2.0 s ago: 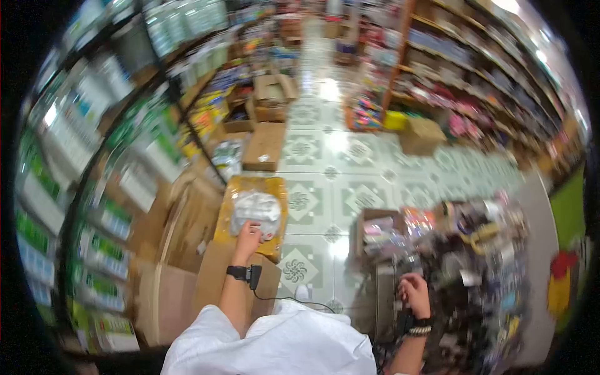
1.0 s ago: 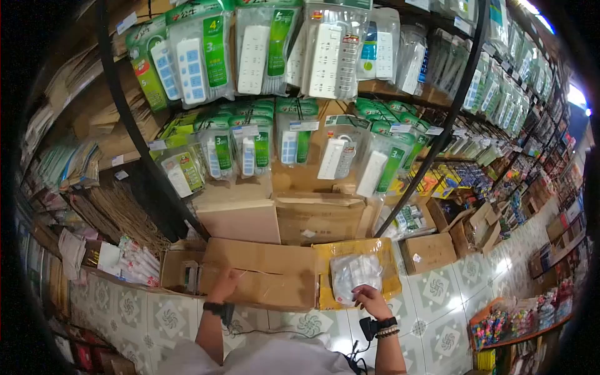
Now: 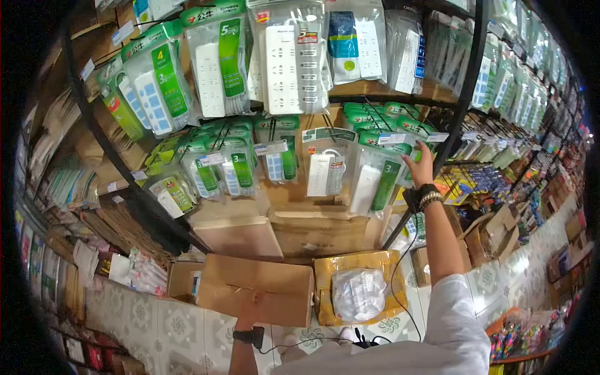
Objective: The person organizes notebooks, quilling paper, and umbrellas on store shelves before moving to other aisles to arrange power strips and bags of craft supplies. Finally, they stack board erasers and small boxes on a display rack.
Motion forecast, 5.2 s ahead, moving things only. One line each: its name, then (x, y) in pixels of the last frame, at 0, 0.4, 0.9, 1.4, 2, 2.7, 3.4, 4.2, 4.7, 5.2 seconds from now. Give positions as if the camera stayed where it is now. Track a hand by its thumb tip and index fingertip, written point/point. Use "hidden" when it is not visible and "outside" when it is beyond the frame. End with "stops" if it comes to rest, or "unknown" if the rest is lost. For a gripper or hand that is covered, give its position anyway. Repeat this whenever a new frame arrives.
small white power strip in clear bag with dark green header: (326, 166) (326, 166) (326, 166) (326, 166) (326, 166) (323, 166) (326, 160) (326, 178) (323, 162) (322, 161)
left hand: (261, 298)/(261, 293) (276, 332)/(274, 329) (283, 331)/(283, 328) (275, 339)/(275, 336) (258, 341)/(257, 341) (224, 323)/(223, 321) (317, 154)/(305, 147) (306, 158)/(308, 160) (305, 148)/(306, 150) (305, 142)/(306, 147)
right hand: (405, 156)/(419, 142) (399, 147)/(400, 144) (401, 141)/(401, 137) (396, 143)/(396, 138) (377, 172)/(376, 163) (350, 130)/(346, 127) (343, 123)/(343, 122) (346, 134)/(345, 134) (343, 124)/(345, 125) (341, 120)/(344, 121)

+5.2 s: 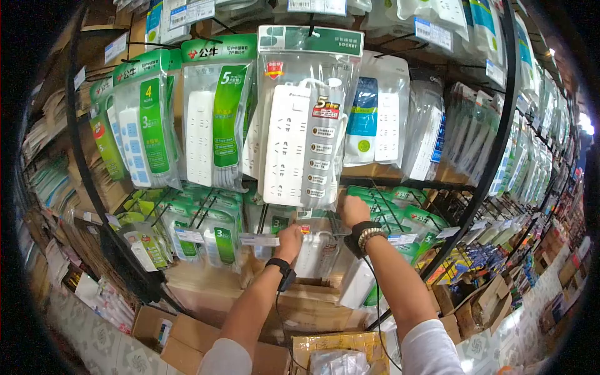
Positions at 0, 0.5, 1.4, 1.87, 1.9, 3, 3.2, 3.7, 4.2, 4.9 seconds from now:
left hand: (300, 228)/(300, 232) (300, 325)/(303, 315) outside (476, 363)/(476, 361) (479, 361)/(479, 359) (547, 330)/(546, 331) (550, 334)/(549, 335) unknown
right hand: (344, 208)/(347, 209) (353, 279)/(357, 271) outside unknown

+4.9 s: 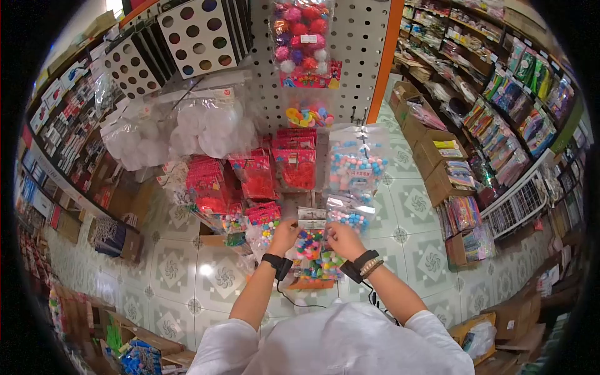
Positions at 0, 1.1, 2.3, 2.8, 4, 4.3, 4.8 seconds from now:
clear bag of blue and pink pom-poms: (348, 216) (348, 222) (349, 219) (347, 221) hidden hidden (342, 226)
left hand: (303, 227)/(298, 227) (337, 210)/(328, 190) (335, 202)/(326, 192) (337, 193)/(334, 186) (189, 311)/(184, 302) (186, 341)/(180, 335) (171, 296)/(170, 290)
right hand: (331, 238)/(329, 227) (365, 220)/(371, 205) (381, 195)/(384, 184) (373, 192)/(373, 188) (326, 176)/(325, 167) (312, 156)/(312, 145) (324, 127)/(331, 122)

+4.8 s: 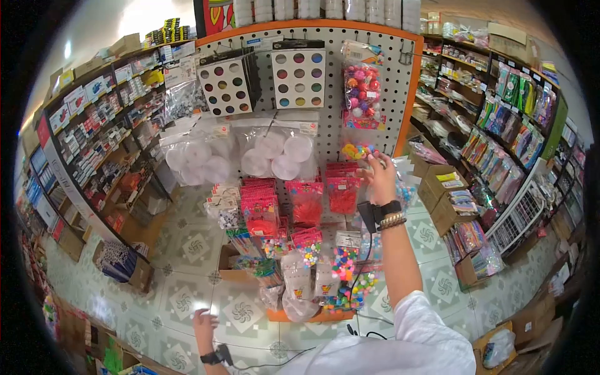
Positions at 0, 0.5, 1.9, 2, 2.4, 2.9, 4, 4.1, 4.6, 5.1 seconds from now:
left hand: (209, 316)/(208, 310) (355, 156)/(345, 146) (353, 130)/(340, 116) (357, 125)/(345, 111) (358, 116)/(355, 110) (349, 166)/(346, 154) outside outside (109, 364)/(110, 363) (79, 325)/(79, 324)
right hand: (374, 157)/(375, 154) (380, 144)/(379, 142) (384, 103)/(383, 104) (381, 101)/(377, 103) (378, 97)/(376, 101) (382, 107)/(384, 103) (152, 314)/(152, 315) (142, 313)/(143, 314) (103, 290)/(103, 292) (82, 273)/(82, 274)

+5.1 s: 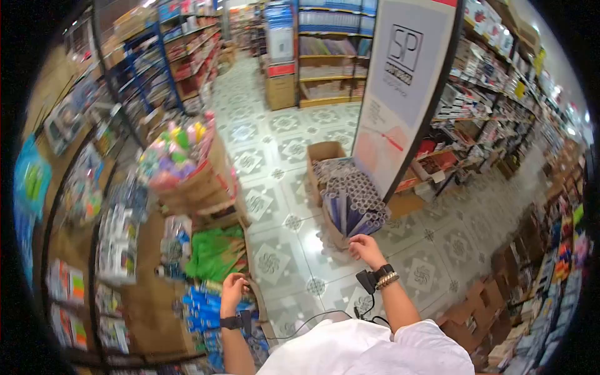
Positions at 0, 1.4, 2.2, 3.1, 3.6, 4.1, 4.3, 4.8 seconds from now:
left hand: (243, 280)/(244, 276) (209, 172)/(211, 174) (319, 328)/(317, 327) outside outside unknown
right hand: (355, 244)/(352, 243) (270, 131)/(268, 134) (220, 238)/(220, 242) outside unknown

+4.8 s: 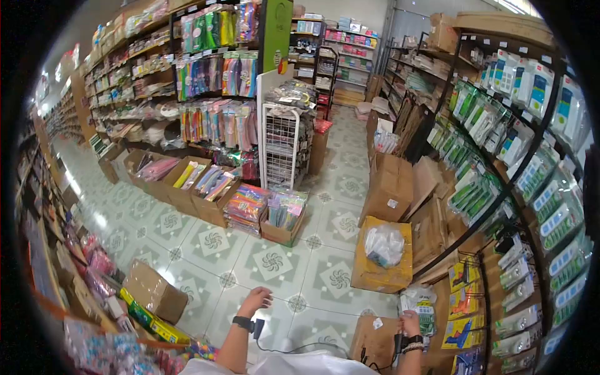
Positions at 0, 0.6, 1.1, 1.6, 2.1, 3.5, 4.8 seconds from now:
left hand: (267, 294)/(271, 294) (298, 186)/(300, 187) (329, 143)/(330, 144) (344, 118)/(345, 120) (327, 117)/(328, 118) (340, 83)/(339, 84) (343, 71)/(343, 71)
right hand: (401, 318)/(402, 314) (376, 192)/(376, 190) (386, 164)/(387, 163) (382, 136)/(382, 136) (372, 116)/(372, 116) (361, 90)/(361, 91) (345, 75)/(344, 76)

